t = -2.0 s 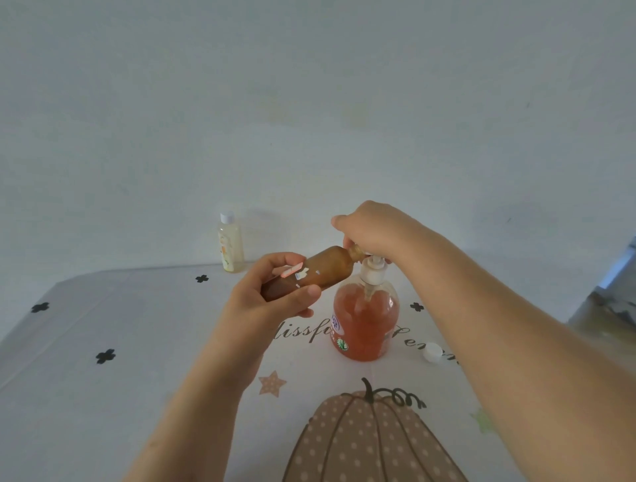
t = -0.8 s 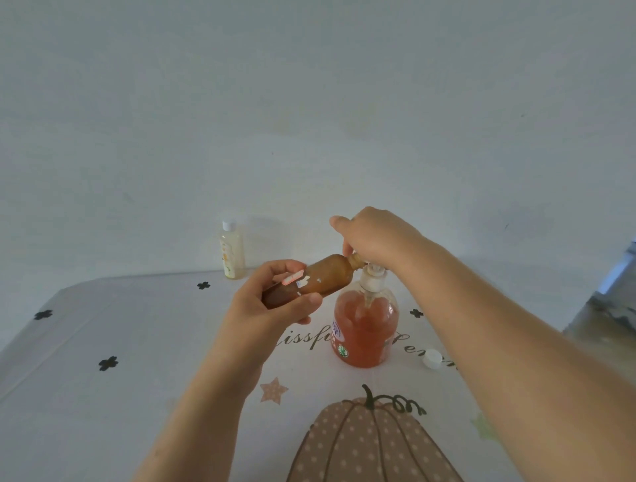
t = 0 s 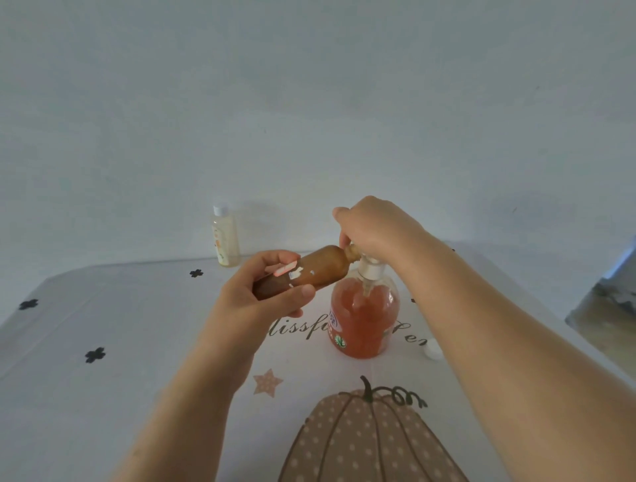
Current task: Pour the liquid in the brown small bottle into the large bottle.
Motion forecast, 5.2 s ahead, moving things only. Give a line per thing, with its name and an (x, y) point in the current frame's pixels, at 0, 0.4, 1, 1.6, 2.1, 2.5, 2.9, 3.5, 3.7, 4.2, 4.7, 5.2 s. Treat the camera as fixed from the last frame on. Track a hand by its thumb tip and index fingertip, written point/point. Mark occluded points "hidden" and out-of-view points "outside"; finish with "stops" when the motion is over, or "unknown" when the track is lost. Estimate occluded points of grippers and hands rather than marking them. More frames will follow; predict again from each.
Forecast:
left hand: (312, 296)/(301, 264) (313, 291)/(303, 261) (319, 299)/(301, 264) (312, 288)/(301, 259) (318, 292)/(303, 260) (314, 294)/(299, 262) (315, 285)/(300, 257) (313, 290)/(299, 261) (311, 291)/(300, 264) (323, 286)/(301, 255) (312, 292)/(301, 263) (313, 296)/(298, 265)
right hand: (343, 214)/(341, 239) (346, 204)/(344, 233) (341, 218)/(338, 245) (340, 206)/(347, 233) (334, 211)/(341, 235) (333, 218)/(336, 243) (335, 206)/(342, 230) (333, 212)/(338, 237) (334, 216)/(336, 242) (341, 204)/(344, 226) (339, 205)/(343, 232) (337, 226)/(339, 246)

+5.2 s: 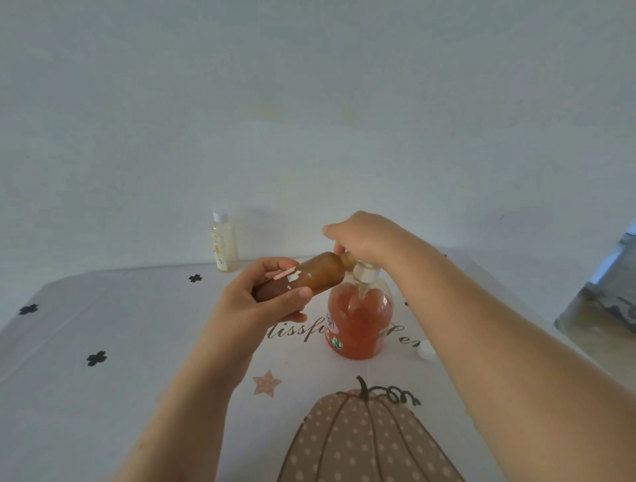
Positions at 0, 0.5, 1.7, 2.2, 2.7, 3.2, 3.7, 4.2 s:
right hand: (333, 233)/(336, 252) (336, 217)/(340, 239) (336, 213)/(338, 237) (340, 222)/(336, 243) (336, 226)/(334, 247) (335, 210)/(333, 240) (334, 217)/(335, 235) (338, 225)/(337, 239)

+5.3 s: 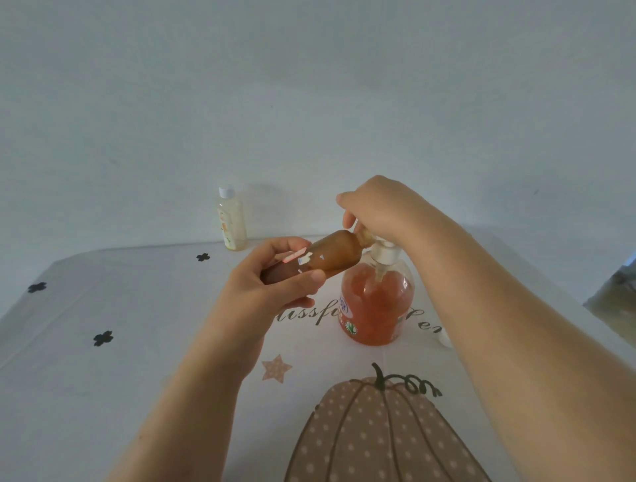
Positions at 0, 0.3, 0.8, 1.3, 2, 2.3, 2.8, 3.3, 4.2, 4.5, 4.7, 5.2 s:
left hand: (319, 281)/(312, 251) (321, 281)/(313, 249) (324, 276)/(312, 245) (319, 282)/(310, 250) (324, 277)/(313, 246) (324, 278)/(314, 246) (320, 282)/(310, 249) (325, 273)/(311, 244) (321, 281)/(311, 249) (323, 278)/(312, 246) (332, 275)/(312, 242) (321, 278)/(311, 247)
right hand: (344, 204)/(343, 225) (343, 189)/(347, 222) (340, 173)/(353, 212) (349, 203)/(346, 223) (354, 188)/(352, 212) (349, 191)/(351, 214) (342, 202)/(348, 223) (343, 197)/(347, 220) (339, 206)/(344, 231) (345, 194)/(350, 216) (352, 196)/(355, 215) (347, 202)/(348, 223)

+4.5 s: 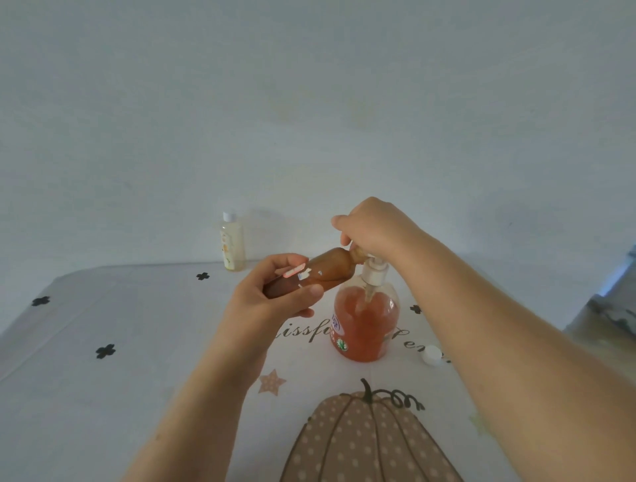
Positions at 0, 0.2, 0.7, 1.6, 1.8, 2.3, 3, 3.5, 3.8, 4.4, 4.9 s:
right hand: (338, 221)/(342, 241) (345, 223)/(347, 240) (340, 228)/(341, 247) (340, 220)/(345, 239) (340, 222)/(343, 242) (330, 225)/(338, 250) (344, 207)/(356, 235) (339, 216)/(341, 240) (343, 240)/(335, 254) (341, 217)/(343, 236) (334, 221)/(338, 244)

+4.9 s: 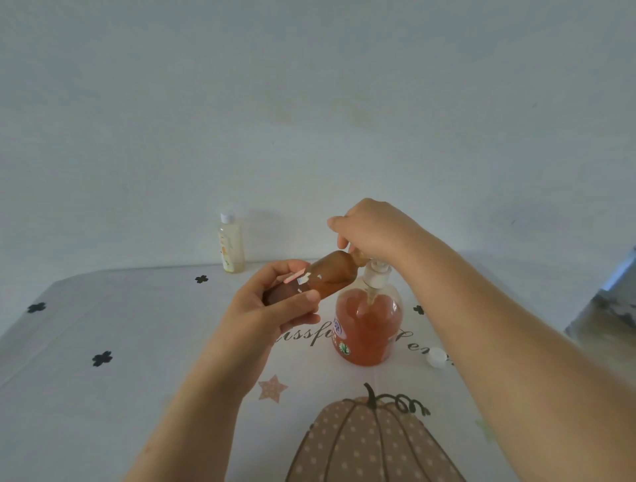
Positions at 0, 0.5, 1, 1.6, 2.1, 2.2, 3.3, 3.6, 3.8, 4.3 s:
right hand: (334, 223)/(338, 246) (328, 232)/(333, 252) (340, 219)/(345, 238) (323, 205)/(334, 246) (326, 214)/(334, 253) (328, 212)/(336, 249) (326, 213)/(338, 246) (325, 217)/(336, 251) (327, 212)/(337, 247) (328, 210)/(339, 244)

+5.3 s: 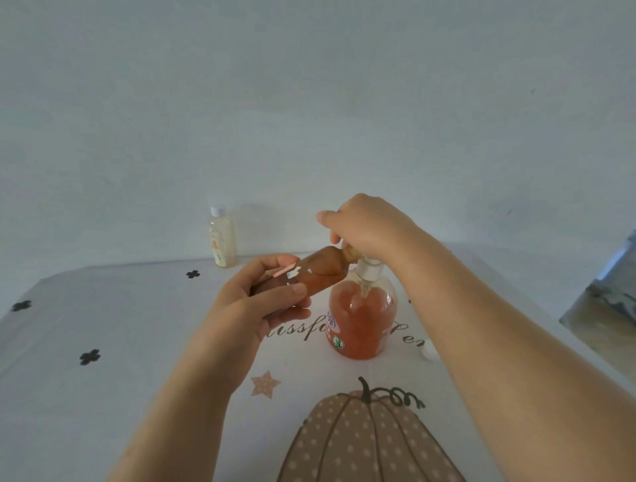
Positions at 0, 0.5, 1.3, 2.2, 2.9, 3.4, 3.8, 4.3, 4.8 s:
right hand: (320, 213)/(333, 237) (324, 207)/(335, 231) (330, 223)/(332, 243) (326, 213)/(332, 236) (325, 222)/(330, 243) (329, 204)/(337, 229) (326, 209)/(336, 234) (324, 218)/(330, 242) (328, 210)/(336, 231)

